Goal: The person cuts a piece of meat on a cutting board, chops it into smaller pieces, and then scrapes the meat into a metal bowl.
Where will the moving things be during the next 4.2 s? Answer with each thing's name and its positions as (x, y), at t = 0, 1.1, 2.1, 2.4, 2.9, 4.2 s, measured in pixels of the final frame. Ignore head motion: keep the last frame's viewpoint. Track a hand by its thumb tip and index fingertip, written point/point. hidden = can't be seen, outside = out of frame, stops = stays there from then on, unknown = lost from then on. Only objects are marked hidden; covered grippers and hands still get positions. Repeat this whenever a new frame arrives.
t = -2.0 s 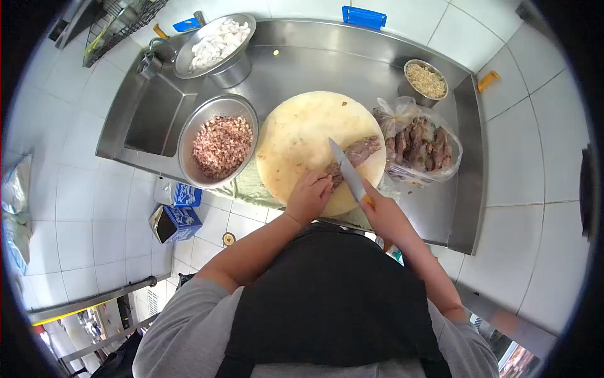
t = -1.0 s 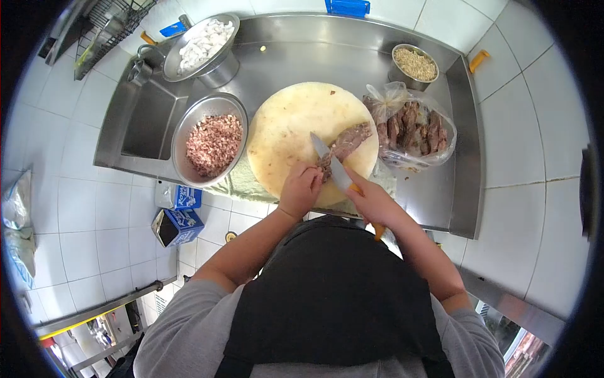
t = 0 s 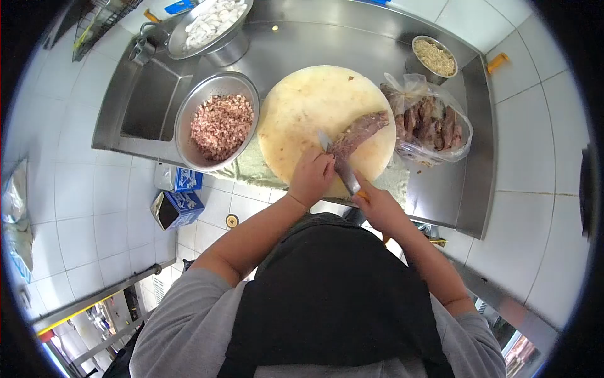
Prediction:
knife with orange handle: (350, 180) (363, 176) (346, 174) (350, 181) (353, 190) (361, 157)
left hand: (333, 164)/(330, 162) (339, 161)/(337, 152) (341, 164)/(336, 153) (343, 171)/(340, 160) (338, 162)/(332, 152) (349, 150)/(338, 122)
right hand: (356, 200)/(356, 174) (366, 196)/(372, 165) (350, 192)/(355, 164) (353, 201)/(358, 169) (363, 218)/(363, 187) (363, 174)/(366, 142)

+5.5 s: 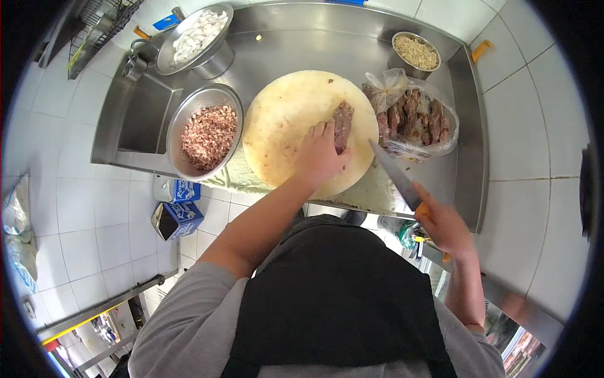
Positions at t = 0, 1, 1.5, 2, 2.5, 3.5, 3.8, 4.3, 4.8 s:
knife with orange handle: (408, 190) (354, 169) (343, 162) (338, 172) (344, 192) (365, 175) (351, 153) (343, 154) (343, 164)
left hand: (347, 150)/(328, 122) (332, 156)/(320, 131) (334, 157)/(322, 130) (334, 157)/(323, 130) (333, 158)/(322, 131) (334, 152)/(321, 127) stops
right hand: (414, 221)/(412, 185) (363, 197)/(365, 166) (349, 185)/(352, 154) (341, 187)/(344, 158) (352, 213)/(352, 182) (374, 199)/(372, 167) (357, 173)/(357, 145) (346, 177)/(351, 146) (348, 186)/(351, 155)

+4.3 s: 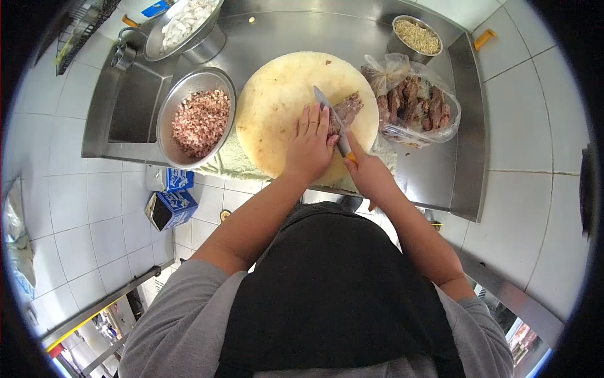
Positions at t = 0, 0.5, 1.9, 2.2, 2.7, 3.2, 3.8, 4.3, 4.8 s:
knife with orange handle: (342, 138) (342, 148) (336, 151) (342, 161) (358, 177) (367, 163) (347, 133) (346, 142) (355, 155)
left hand: (335, 137)/(324, 108) (334, 138)/(323, 109) (329, 134)/(322, 117) (329, 134)/(322, 119) (332, 132)/(321, 112) (335, 134)/(327, 116) (335, 137)/(329, 122) (337, 138)/(332, 130) (335, 135)/(332, 129)
right hand: (345, 162)/(350, 130) (348, 171)/(350, 140) (339, 172)/(342, 139) (347, 180)/(347, 145) (374, 207)/(369, 171) (374, 188)/(376, 157) (353, 154)/(356, 125) (349, 163)/(354, 132) (360, 175)/(361, 147)

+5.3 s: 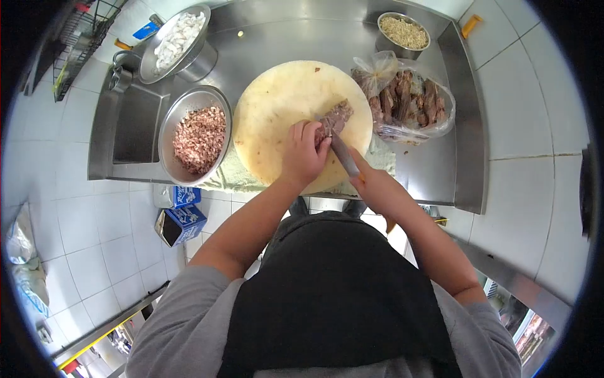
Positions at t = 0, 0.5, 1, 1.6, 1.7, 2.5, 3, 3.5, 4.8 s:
knife with orange handle: (346, 161) (346, 161) (362, 169) (343, 157) (337, 147) (343, 169) (364, 154) (358, 161) (336, 144)
long piece of cooked meat: (332, 122) (331, 119) (342, 127) (342, 127) (343, 126) (339, 128) (345, 106) stops
cut portion of cooked meat: hidden hidden hidden hidden hidden hidden hidden (315, 149) (306, 158)
left hand: (327, 139)/(320, 129) (324, 135)/(320, 130) (337, 146)/(333, 130) (336, 146)/(331, 131) (336, 146)/(331, 131) (329, 143)/(323, 121) (330, 144)/(324, 139) (316, 146)/(311, 130) (305, 156)/(300, 142)
right hand: (353, 180)/(353, 147) (352, 178)/(351, 146) (370, 189)/(366, 156) (349, 179)/(351, 147) (340, 175)/(345, 143) (356, 198)/(350, 163) (380, 185)/(374, 152) (373, 191)/(369, 159) (354, 181)/(345, 144)

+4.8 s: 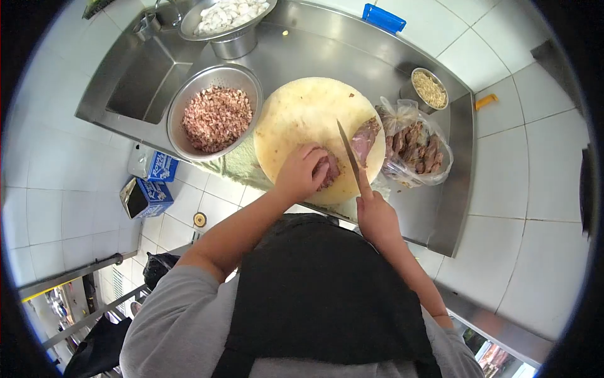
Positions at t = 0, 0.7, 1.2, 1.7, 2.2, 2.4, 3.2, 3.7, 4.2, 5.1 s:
knife with orange handle: (355, 166) (342, 170) (342, 175) (339, 172) (336, 170) (339, 179) (333, 173) (334, 179) (330, 179) (327, 177)
left hand: (326, 168)/(325, 154) (326, 157)/(324, 153) (323, 154)/(322, 150) (321, 158)/(321, 152) (321, 157)/(319, 152) (321, 157)/(319, 152) (314, 161)/(314, 153) (316, 163)/(314, 157) (315, 163)/(312, 157) (308, 176)/(308, 166)
right hand: (361, 202)/(363, 169) (351, 205)/(349, 172) (351, 199)/(350, 162) (349, 205)/(348, 169) (349, 201)/(345, 165) (353, 212)/(344, 175) (346, 202)/(341, 168) (351, 219)/(342, 182) (346, 219)/(337, 183) (344, 212)/(336, 173)

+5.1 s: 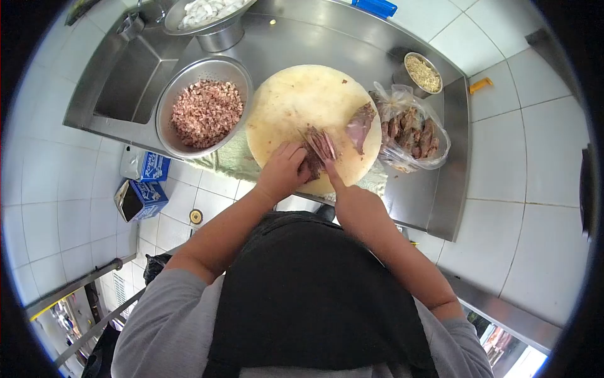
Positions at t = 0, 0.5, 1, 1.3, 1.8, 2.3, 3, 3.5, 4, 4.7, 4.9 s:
knife with orange handle: (325, 166) (316, 168) (314, 165) (323, 177) (321, 177) (319, 182) (304, 166) (314, 181) (301, 168) (366, 174) (365, 183)
left hand: (304, 166)/(304, 156) (305, 165)/(303, 154) (305, 164)/(303, 155) (303, 166)/(302, 157) (303, 165)/(300, 157) (298, 171)/(298, 160) (296, 170)/(295, 161) (293, 177)/(293, 166) (297, 174)/(294, 165) (309, 181)/(336, 156) (319, 173)/(329, 148)
right hand: (344, 202)/(333, 162) (333, 196)/(321, 161) (333, 196)/(321, 161) (347, 215)/(333, 176) (343, 214)/(329, 174) (341, 217)/(327, 179) (320, 201)/(310, 164) (333, 216)/(322, 177) (320, 204)/(309, 169) (368, 207)/(380, 172) (368, 212)/(378, 179)

